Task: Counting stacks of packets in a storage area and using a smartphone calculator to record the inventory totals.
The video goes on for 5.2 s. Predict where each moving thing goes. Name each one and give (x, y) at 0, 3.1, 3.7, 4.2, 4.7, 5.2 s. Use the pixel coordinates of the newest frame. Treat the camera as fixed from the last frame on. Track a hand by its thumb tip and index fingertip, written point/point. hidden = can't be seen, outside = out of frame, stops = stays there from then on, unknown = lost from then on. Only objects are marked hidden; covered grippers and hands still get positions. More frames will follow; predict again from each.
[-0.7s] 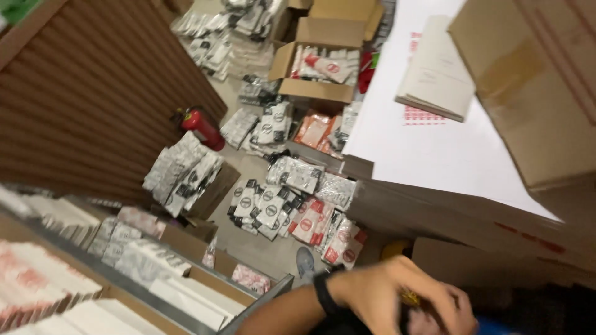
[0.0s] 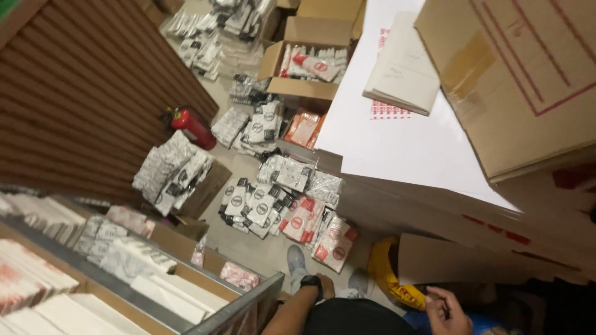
black smartphone: hidden hidden (354, 68) (384, 53) (393, 59) (391, 62)

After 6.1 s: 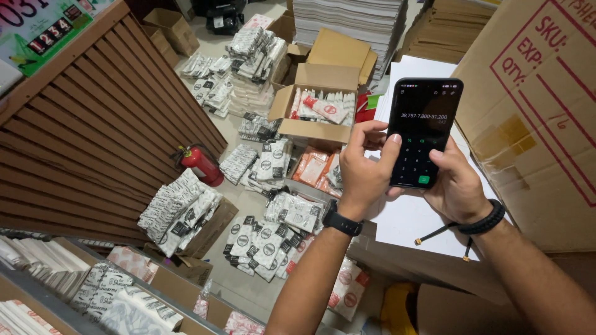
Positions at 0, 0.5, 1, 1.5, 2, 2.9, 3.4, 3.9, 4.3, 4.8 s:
black smartphone: (423, 134) (443, 124) (515, 172) (503, 191) (505, 192) (509, 194) (508, 189) (501, 193) stops
left hand: (395, 138)/(385, 127) (385, 138)/(394, 124) (399, 148)/(410, 138) (414, 161)/(411, 148) (412, 162)/(411, 150) (417, 164)/(417, 155) (416, 163)/(416, 155) (419, 163)/(418, 153) (449, 201)/(462, 178) (453, 207)/(460, 176)
right hand: (429, 152)/(414, 125) (442, 148)/(433, 121) (491, 223)/(479, 170) (473, 230)/(486, 187) (481, 235)/(494, 187) (464, 231)/(493, 192) (461, 231)/(494, 189) (470, 226)/(489, 185) (486, 225)/(487, 183) (494, 225)/(491, 182)

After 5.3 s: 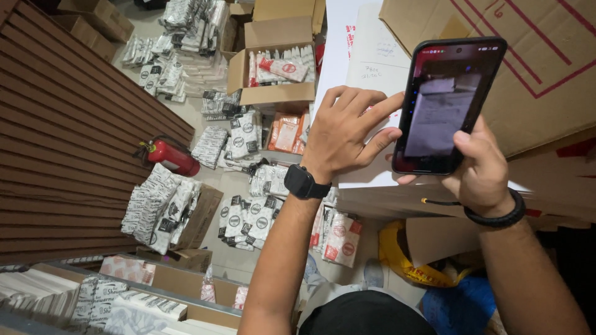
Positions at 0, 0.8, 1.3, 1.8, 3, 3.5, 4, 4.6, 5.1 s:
left hand: (400, 131)/(403, 97) (393, 127)/(396, 98) (392, 128)/(396, 97) (393, 128)/(395, 98) (401, 146)/(402, 111) (405, 148)/(400, 111) (399, 141)/(398, 115) (398, 145)/(397, 106) (399, 148)/(397, 107)
right hand: (450, 135)/(423, 100) (405, 179)/(426, 105) (406, 175)/(431, 102) (408, 172)/(432, 105) (431, 155)/(430, 104) (432, 156)/(433, 105) (430, 166)/(426, 111) (408, 170)/(428, 106) (423, 152)/(435, 107)

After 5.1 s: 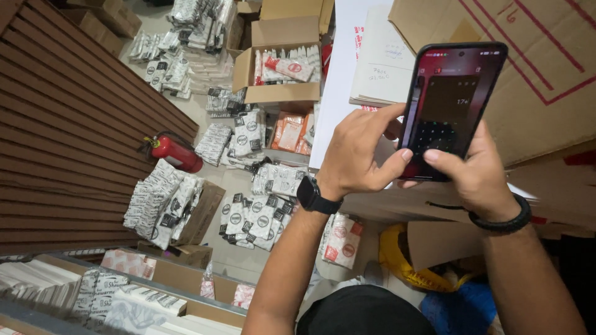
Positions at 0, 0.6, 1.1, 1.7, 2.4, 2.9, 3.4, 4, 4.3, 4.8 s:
right hand: (431, 154)/(444, 109) (459, 151)/(445, 112) (468, 147)/(448, 123) (462, 147)/(445, 114) (443, 153)/(433, 117) (437, 158)/(437, 119) (429, 159)/(435, 125) (452, 165)/(440, 113) (445, 166)/(440, 115) (427, 164)/(439, 116)

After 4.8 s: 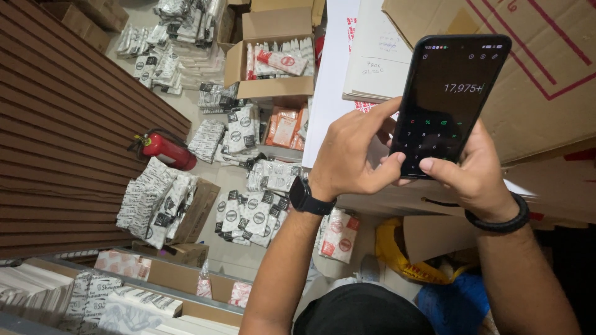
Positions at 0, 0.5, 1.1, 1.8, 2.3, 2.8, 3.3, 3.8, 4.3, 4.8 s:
left hand: (398, 152)/(403, 102) (399, 155)/(404, 102) (401, 155)/(405, 103) (407, 160)/(411, 101) (406, 157)/(405, 96) (403, 154)/(403, 93) (403, 153)/(401, 92) (402, 153)/(402, 93) (404, 159)/(412, 99) (403, 154)/(403, 89)
right hand: (423, 162)/(436, 113) (422, 160)/(436, 114) (429, 150)/(435, 110) (444, 144)/(431, 115) (407, 165)/(434, 106) (405, 172)/(437, 100) (405, 172)/(437, 97) (406, 172)/(437, 98) (455, 133)/(428, 111) (448, 154)/(432, 102)

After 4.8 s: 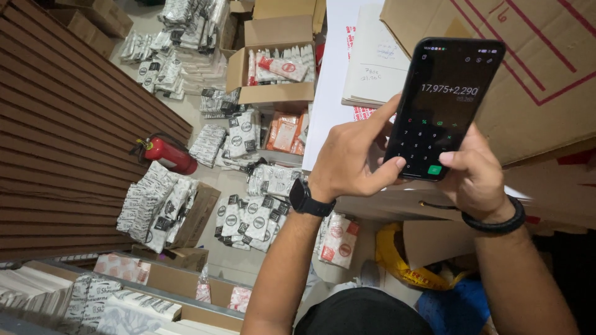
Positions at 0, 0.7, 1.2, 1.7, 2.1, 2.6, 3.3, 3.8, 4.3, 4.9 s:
black smartphone: (442, 109) (452, 112) (447, 110) (442, 110) (443, 111) (452, 112) (454, 112) (434, 114) (424, 118) (437, 114)
left hand: (401, 157)/(400, 95) (402, 162)/(409, 102) (403, 158)/(403, 97) (401, 155)/(399, 95) (399, 155)/(400, 94) (401, 161)/(408, 102) (400, 162)/(410, 104) (396, 145)/(394, 113) (393, 137)/(382, 132) (396, 159)/(399, 114)
right hand: (445, 158)/(429, 108) (458, 130)/(426, 111) (450, 157)/(429, 122) (432, 172)/(430, 117) (442, 166)/(430, 112) (447, 141)/(421, 114) (444, 136)/(424, 116) (413, 167)/(427, 117) (409, 166)/(409, 124) (425, 164)/(429, 121)

